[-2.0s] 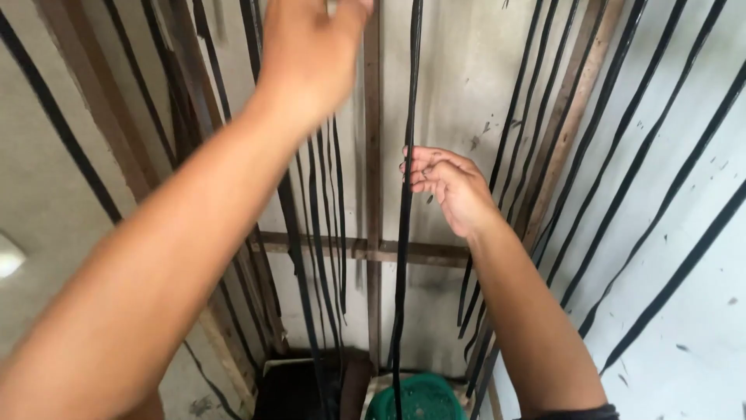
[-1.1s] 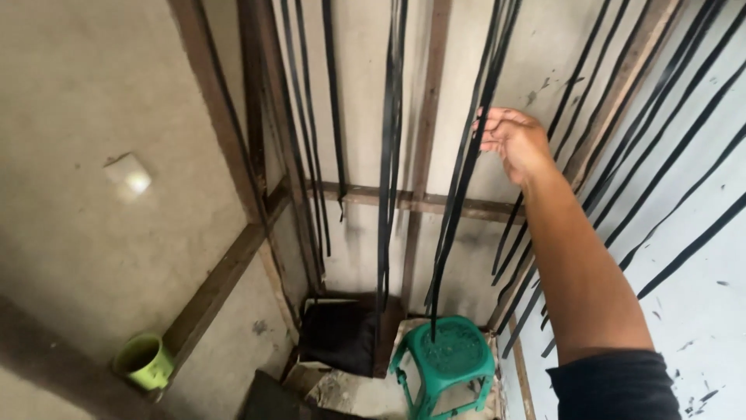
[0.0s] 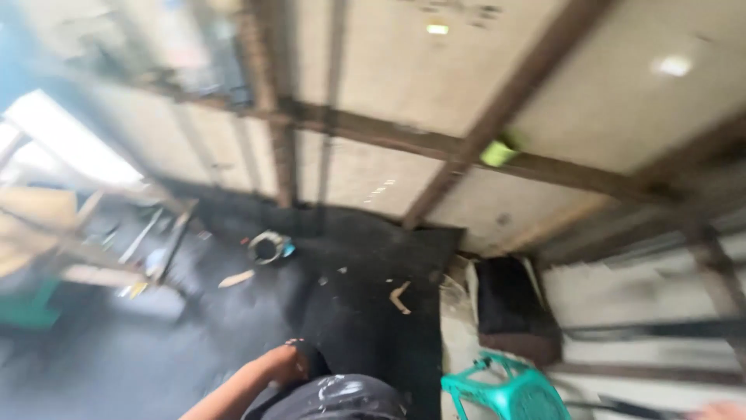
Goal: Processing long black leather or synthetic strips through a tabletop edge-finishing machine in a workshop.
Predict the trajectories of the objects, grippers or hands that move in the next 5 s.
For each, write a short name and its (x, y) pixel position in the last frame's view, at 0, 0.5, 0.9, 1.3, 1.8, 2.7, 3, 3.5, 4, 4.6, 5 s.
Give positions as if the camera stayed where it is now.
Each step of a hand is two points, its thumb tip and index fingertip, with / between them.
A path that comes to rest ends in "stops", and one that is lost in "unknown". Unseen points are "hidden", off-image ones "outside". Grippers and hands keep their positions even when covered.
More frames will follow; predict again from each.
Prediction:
left hand: (304, 377)/(304, 378) (153, 406)/(156, 402) (48, 404)/(52, 400) outside outside outside outside outside outside outside outside
right hand: (672, 389)/(673, 393) (368, 356)/(372, 349) (282, 354)/(284, 355) (256, 313)/(257, 315) (169, 272)/(173, 270) (79, 325)/(96, 318) (82, 330)/(103, 327) (54, 328)/(73, 325) outside outside outside

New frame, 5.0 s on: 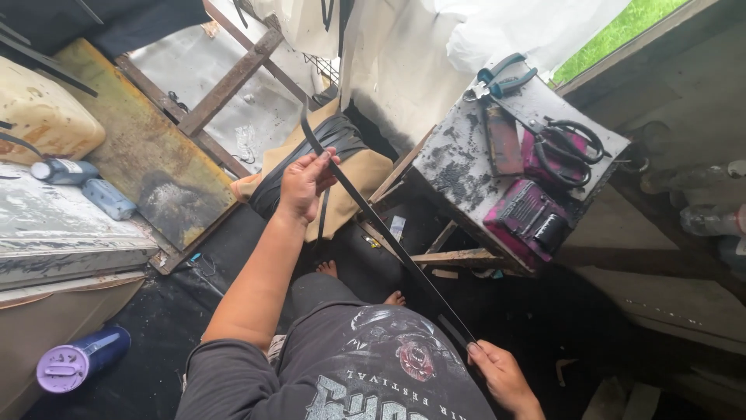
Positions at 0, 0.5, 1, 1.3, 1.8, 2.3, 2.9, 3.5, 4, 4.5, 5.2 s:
long black leather strip: (387, 236) (385, 233) (399, 258) (379, 249) (373, 240) (416, 258) (478, 245) (494, 223) (501, 204) (508, 187) (566, 177)
left hand: (326, 155)/(332, 154) (307, 156)/(310, 150) (266, 166)/(278, 164) (231, 140)/(240, 144) (323, 174)/(324, 159) (392, 243)/(391, 242) (443, 233)/(449, 220) (456, 212)/(463, 198) (447, 184)/(453, 167) (463, 163)/(474, 148) (579, 175)/(573, 178)
right hand: (471, 346)/(473, 370) (511, 350)/(515, 370) (527, 344)/(529, 361) (514, 344)/(513, 359) (426, 296)/(422, 308) (466, 306)/(460, 315) (550, 295)/(551, 307) (563, 266)/(568, 265) (582, 257)/(588, 250) (581, 254)/(580, 238) (571, 220)/(581, 219)

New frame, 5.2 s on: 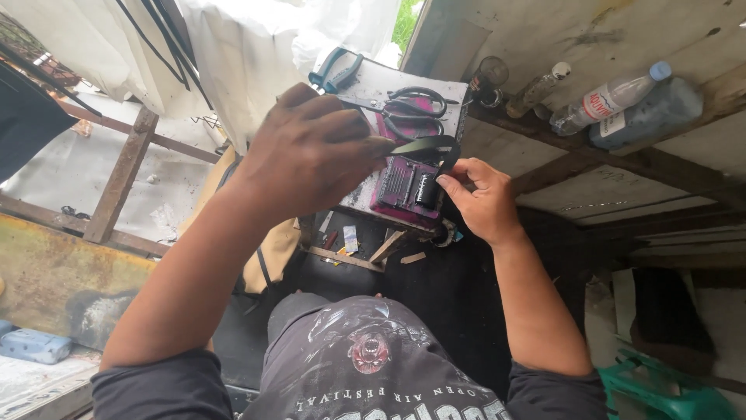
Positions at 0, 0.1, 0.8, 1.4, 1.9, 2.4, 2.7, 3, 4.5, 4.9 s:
long black leather strip: (402, 148) (410, 150) (411, 167) (360, 146) (334, 151) (348, 159) (363, 165) (380, 171) (450, 194) (444, 190)
left hand: (385, 149)/(380, 154) (391, 153)/(395, 155) (403, 165)/(399, 166) (326, 141)/(343, 140) (308, 138)/(308, 142) (320, 152)/(321, 153) (337, 159)/(335, 160) (351, 164)/(349, 167) (432, 186)/(432, 183) (432, 184)/(433, 179)
right hand: (441, 178)/(448, 174) (438, 180)/(444, 171) (429, 182)/(437, 177) (428, 180)/(424, 171) (427, 180)/(423, 178) (439, 185)/(434, 184) (454, 190)/(450, 188) (471, 194)/(466, 194) (534, 218)/(528, 211) (481, 200)/(472, 192)

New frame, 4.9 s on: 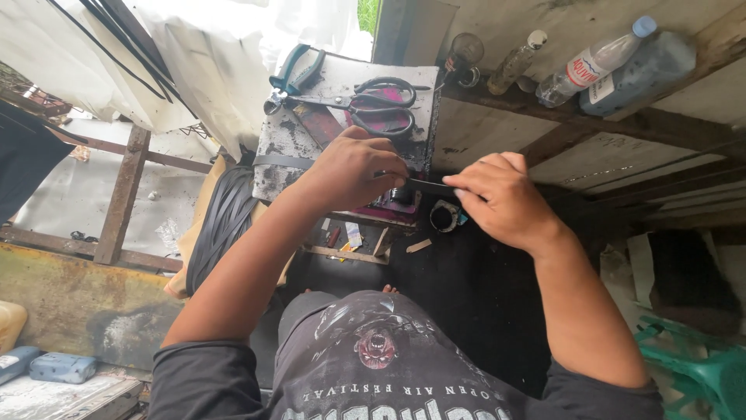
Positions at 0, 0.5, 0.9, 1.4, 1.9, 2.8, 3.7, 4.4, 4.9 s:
long black leather strip: (420, 184) (341, 169) (341, 165) (366, 169) (410, 178) (443, 192) (360, 172) (384, 179) (428, 185)
left hand: (405, 180)/(406, 174) (312, 167)/(313, 162) (305, 163)/(307, 163) (327, 161)/(325, 167) (368, 171)/(369, 175) (412, 181)/(416, 176) (307, 163)/(311, 160) (332, 167)/(328, 171) (372, 174)/(371, 176)
right hand: (460, 191)/(450, 183) (433, 179)/(418, 173) (429, 178)/(410, 175) (452, 183)/(435, 182) (492, 190)/(476, 189) (506, 203)/(492, 196) (435, 187)/(415, 180) (456, 192)/(438, 189) (497, 198)/(479, 197)

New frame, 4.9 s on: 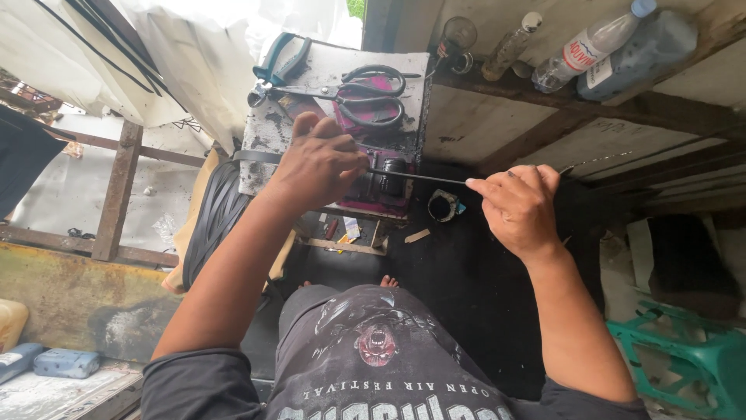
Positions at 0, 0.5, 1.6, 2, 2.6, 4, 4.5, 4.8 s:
long black leather strip: (420, 177) (446, 180) (353, 170) (355, 173) (404, 178) (430, 186) (368, 171) (363, 171)
left hand: (362, 168)/(361, 170) (389, 175)/(388, 173) (293, 163)/(294, 160) (297, 160)/(296, 164) (348, 168)/(347, 171) (397, 182)/(398, 174) (303, 165)/(306, 158) (301, 160)/(303, 160)
right hand: (490, 189)/(472, 189) (507, 194)/(494, 189) (429, 180)/(411, 174) (428, 182)/(409, 178) (482, 189)/(462, 188) (470, 186)/(455, 180) (445, 180)/(429, 176) (436, 181)/(418, 178)

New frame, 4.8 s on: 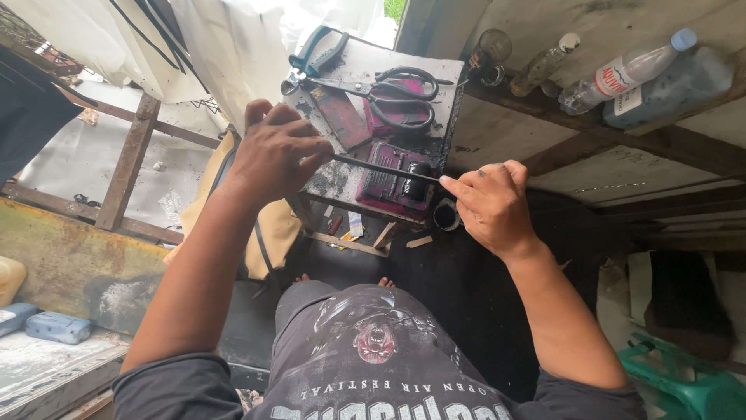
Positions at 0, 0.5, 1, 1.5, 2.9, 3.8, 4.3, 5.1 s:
long black leather strip: (389, 170) (411, 177) (452, 185) (477, 193) (383, 170) (434, 183) (466, 191) (469, 196)
left hand: (329, 152)/(331, 152) (352, 159)/(347, 163) (393, 174)/(389, 175) (421, 179)/(418, 177) (318, 154)/(319, 156) (372, 168)/(369, 170) (404, 182)/(404, 180) (426, 181)/(426, 175)
right hand: (461, 188)/(443, 183) (482, 193)/(465, 190) (523, 206)/(505, 202) (537, 212)/(526, 207) (462, 189)/(443, 181) (512, 201)/(493, 197) (540, 211)/(523, 208) (521, 203)/(504, 195)

